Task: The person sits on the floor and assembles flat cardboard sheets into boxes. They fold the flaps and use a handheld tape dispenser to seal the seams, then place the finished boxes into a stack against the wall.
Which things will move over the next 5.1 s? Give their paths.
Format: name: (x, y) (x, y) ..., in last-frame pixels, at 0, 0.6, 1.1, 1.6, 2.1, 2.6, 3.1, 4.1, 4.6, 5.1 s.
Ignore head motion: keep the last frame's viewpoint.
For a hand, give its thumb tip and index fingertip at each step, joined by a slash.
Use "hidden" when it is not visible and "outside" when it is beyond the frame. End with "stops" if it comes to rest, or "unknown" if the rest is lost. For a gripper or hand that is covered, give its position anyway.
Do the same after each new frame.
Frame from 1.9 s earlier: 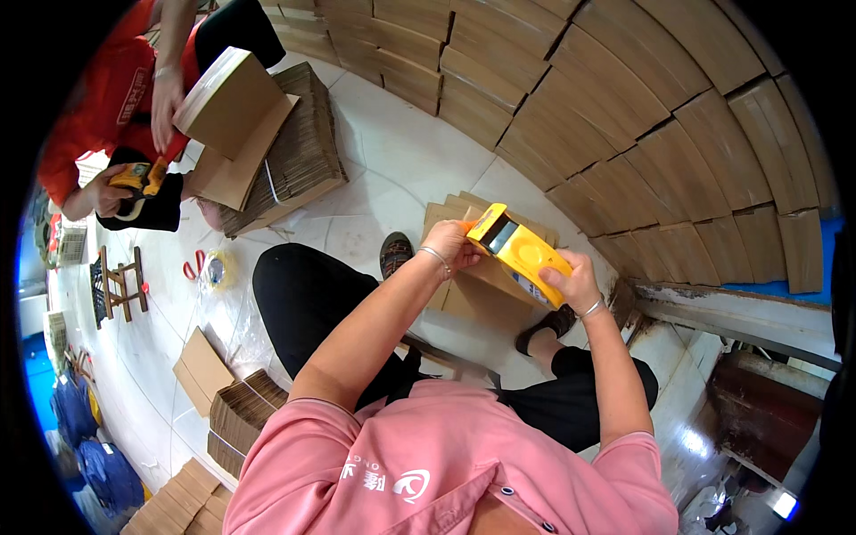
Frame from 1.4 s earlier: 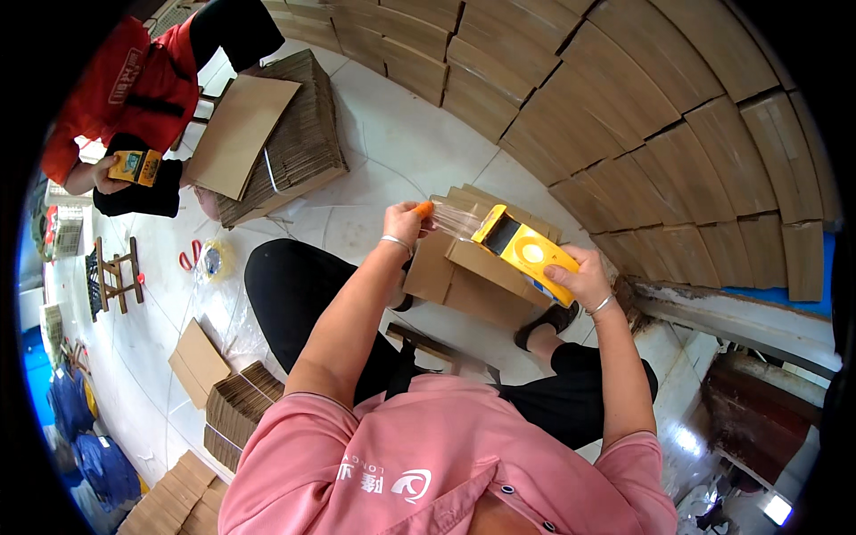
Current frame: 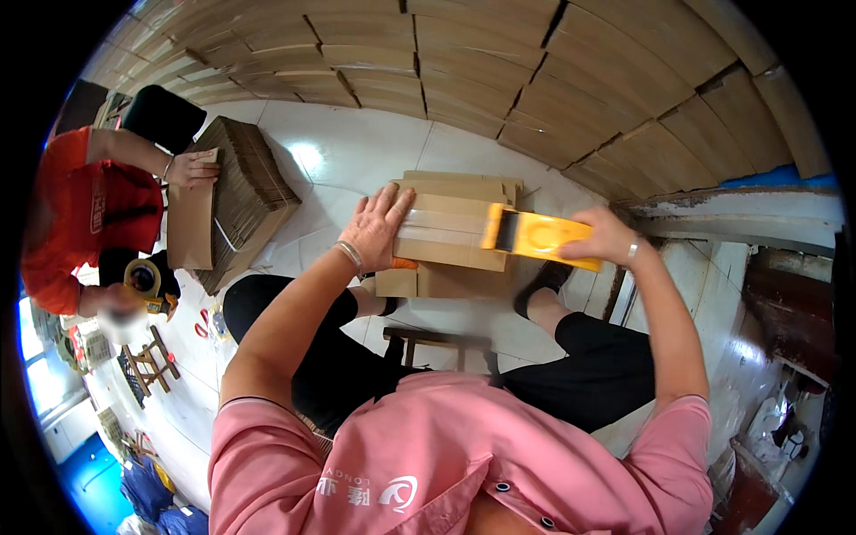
yellow tape dispenser: (539, 237) (519, 245) (564, 183) (669, 245) (775, 283) hidden (816, 323) (565, 208) (540, 202) (561, 230)
brown cardboard box: (444, 233) (457, 235) (487, 257) (818, 259) hidden hidden hidden hidden hidden hidden
brown cardboard box: hidden hidden hidden (496, 276) (496, 276) (496, 276) (496, 276) (442, 240) (454, 243) (468, 201)
left hand: (412, 260)/(409, 189) (452, 269)/(468, 201) (505, 279)/(520, 203) (764, 60)/(717, 70) unknown
right hand: (560, 257)/(570, 243) (521, 252)/(531, 243) (541, 212)/(568, 220) (660, 239)/(667, 251) (757, 292)/(756, 291) (836, 281)/(831, 280) (805, 326)/(799, 318) (586, 209)/(572, 214) (546, 199)/(542, 204) (551, 233)/(553, 240)

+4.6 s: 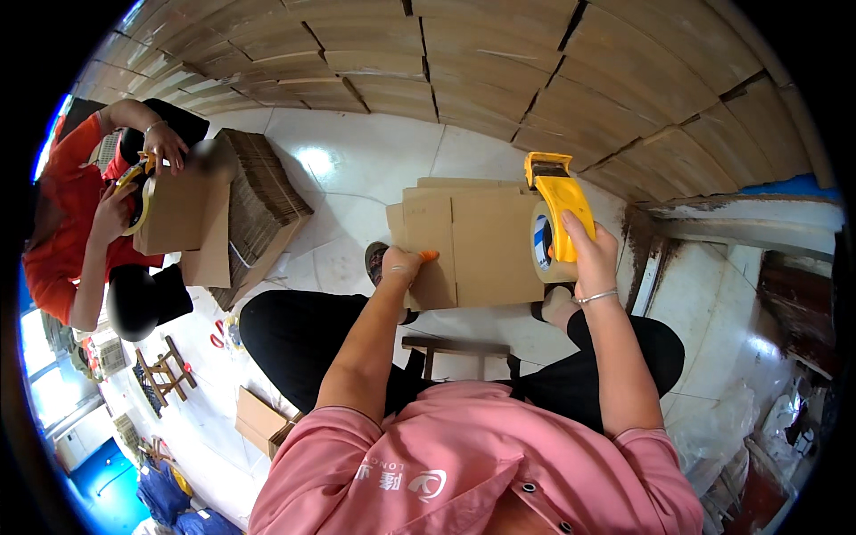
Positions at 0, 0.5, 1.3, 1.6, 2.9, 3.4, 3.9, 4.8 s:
yellow tape dispenser: (560, 214) (582, 242) (500, 221) (484, 229) (584, 221) (550, 241) (547, 228) (467, 244)
brown cardboard box: (471, 249) (485, 212) (466, 241) (461, 245) (475, 256) (471, 249) (468, 247) (455, 262)
left hand: (434, 252)/(414, 253) (437, 254)/(438, 247) (478, 218)/(457, 192) (458, 215)/(437, 187) (413, 218)/(408, 213) (414, 227)/(411, 212) (440, 219)/(425, 192) (431, 216)/(420, 184)
right hand: (567, 211)/(562, 215) (572, 246)/(573, 252) (476, 263)/(512, 250) (463, 251)/(492, 247) (553, 244)/(571, 242) (521, 259)/(548, 260) (512, 250)/(546, 253) (494, 259)/(495, 248)

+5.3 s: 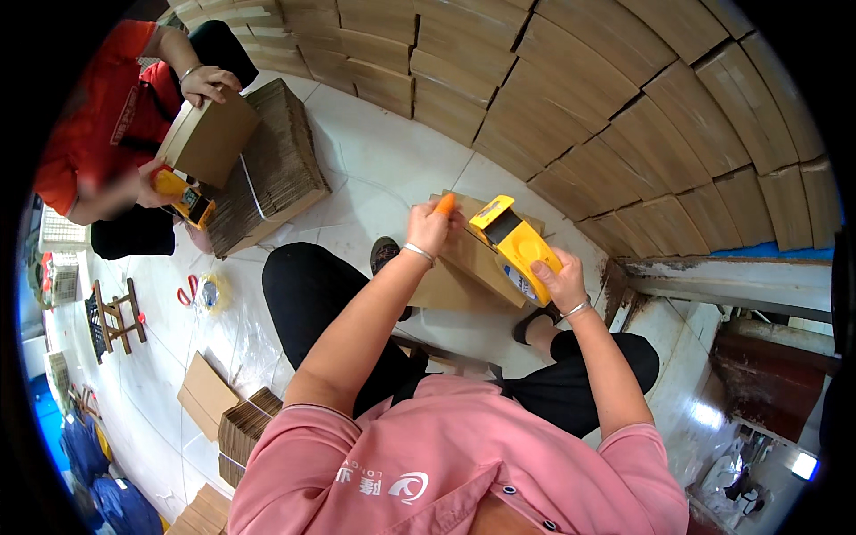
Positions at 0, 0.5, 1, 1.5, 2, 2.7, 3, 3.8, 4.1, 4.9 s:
yellow tape dispenser: (516, 245) (510, 248) (501, 245) (499, 246) (495, 253) (559, 310) (590, 298) (667, 265) (658, 250) (650, 249)
brown cardboard box: (481, 261) (481, 261) (481, 261) (470, 255) (484, 257) (514, 256) (497, 252) hidden hidden hidden
left hand: (453, 200)/(463, 210) (467, 212)/(473, 222) (425, 202)/(426, 214) (450, 220)/(457, 214) (451, 274)/(492, 212) (447, 262)/(486, 203) (500, 306)/(539, 267) unknown
right hand: (530, 264)/(535, 261) (525, 267)/(530, 264) (514, 260)/(524, 260) (514, 257)/(525, 260) (504, 264)/(519, 266) (561, 320)/(573, 320) (526, 291)/(535, 297) (667, 273)/(655, 286) (660, 263)/(646, 275) (651, 262)/(641, 276)

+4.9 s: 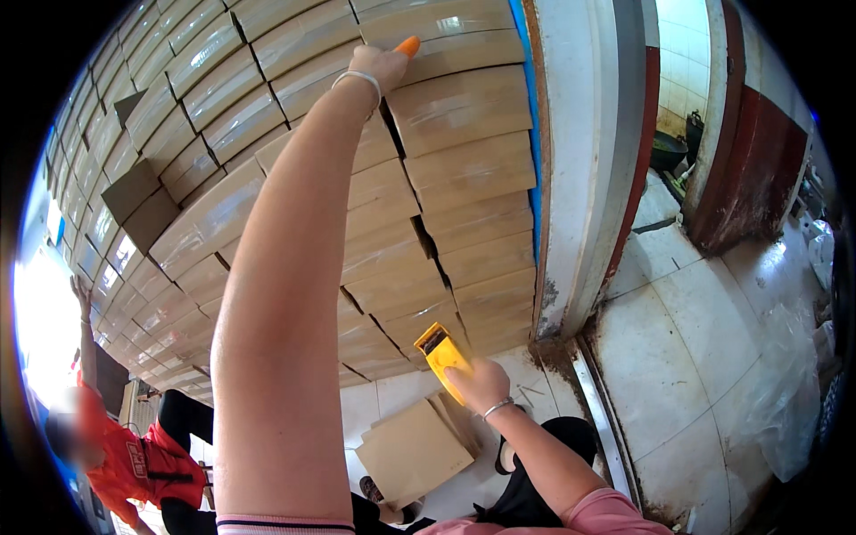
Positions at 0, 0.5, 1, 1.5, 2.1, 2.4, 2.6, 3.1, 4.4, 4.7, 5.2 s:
yellow tape dispenser: (445, 360) (455, 370) (413, 380) (418, 383) (423, 423) (413, 416) (395, 424) (391, 433) (435, 415) (431, 407) (426, 405)
brown cardboard box: (415, 452) (415, 452) (418, 451) (401, 444) (388, 444) (390, 445) (378, 453) (369, 457) (376, 456) (379, 455) (372, 457)
left hand: (408, 52)/(371, 55) (358, 430)/(356, 433) (399, 477)/(390, 484) (378, 460)/(379, 456) (407, 476)/(433, 491) (392, 454)/(386, 459) (385, 428)/(371, 419) (368, 441)/(350, 426) (365, 464)/(342, 445) (373, 462)/(350, 443) (361, 453)/(353, 448)
right hand: (448, 369)/(470, 376) (460, 363)/(465, 371) (415, 376)/(424, 380) (417, 378)/(426, 383) (413, 443)/(434, 436) (413, 447)/(425, 432) (397, 456)/(410, 439) (395, 455)/(411, 440) (430, 436)/(441, 427) (425, 439)/(449, 419) (423, 433)/(444, 414)

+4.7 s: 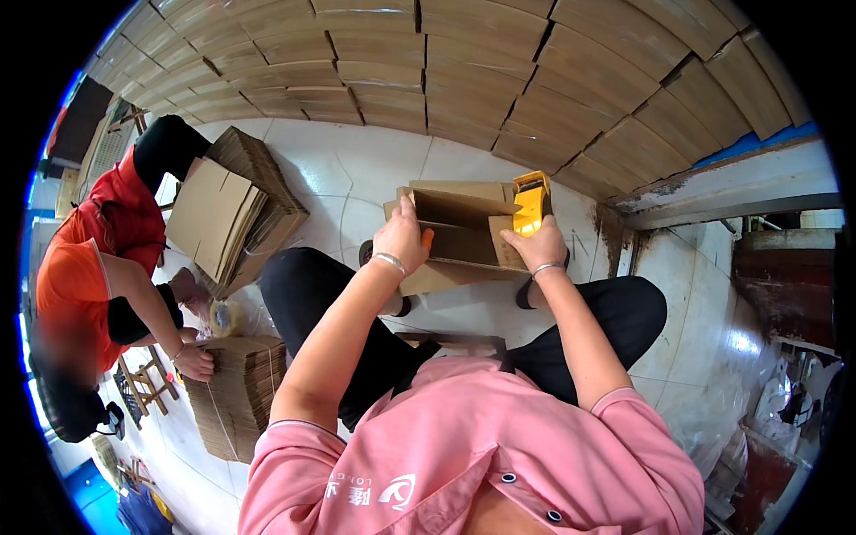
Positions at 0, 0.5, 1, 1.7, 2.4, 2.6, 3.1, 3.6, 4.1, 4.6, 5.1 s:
yellow tape dispenser: (530, 203) (522, 197) (525, 197) (527, 203) (457, 230) (451, 234) (461, 233) (463, 232) (449, 232) stops
brown cardboard box: (463, 231) (459, 233) (455, 241) (448, 240) (431, 244) (428, 256) (428, 256) (428, 256) (445, 252) (429, 254) (433, 249)
left hand: (425, 234)/(403, 197) (418, 217)/(409, 206) (434, 244)/(423, 227) (413, 211)/(403, 200) (419, 210)/(406, 188) (369, 203)/(374, 200) (406, 215)/(423, 220) (375, 221)/(378, 225) (404, 233)/(406, 235) (407, 235)/(408, 228) (428, 270)/(427, 203)
right hand: (505, 234)/(538, 227) (501, 226)/(532, 217) (502, 222)/(533, 220) (520, 211)/(531, 214) (479, 242)/(483, 238) (469, 241)/(477, 237) (476, 245)/(486, 236) (476, 240)/(487, 235) (461, 240)/(480, 235) (460, 240)/(481, 236) (454, 245)/(477, 236)

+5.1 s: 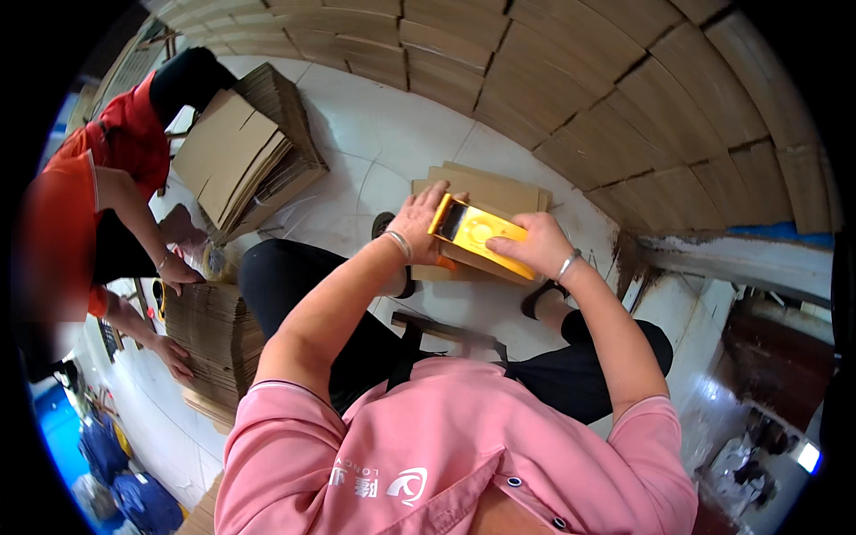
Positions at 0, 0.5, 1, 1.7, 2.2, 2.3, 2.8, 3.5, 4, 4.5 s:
yellow tape dispenser: (483, 237) (590, 289) (546, 241) (654, 228) (651, 216) (649, 219) (608, 205) (491, 234) (495, 211) (478, 221)
brown cardboard box: (468, 250) (507, 241) (494, 239) hidden hidden hidden hidden hidden hidden hidden
bundle of flat cardboard sheets: (209, 409) (209, 409) (209, 409) (209, 409) (209, 409) (209, 409) (209, 409) (209, 409) (202, 402) (174, 400)
left hand: (449, 263)/(464, 194) (444, 259)/(460, 193) (484, 280)/(524, 230) unknown
right hand: (488, 249)/(510, 243) (595, 300)/(604, 295) (540, 263)/(541, 264) (649, 233)/(653, 246) (653, 227)/(651, 244) (650, 229)/(648, 245) (608, 216)/(619, 232) (491, 232)/(515, 234) (486, 207)/(511, 207) (461, 217)/(485, 216)

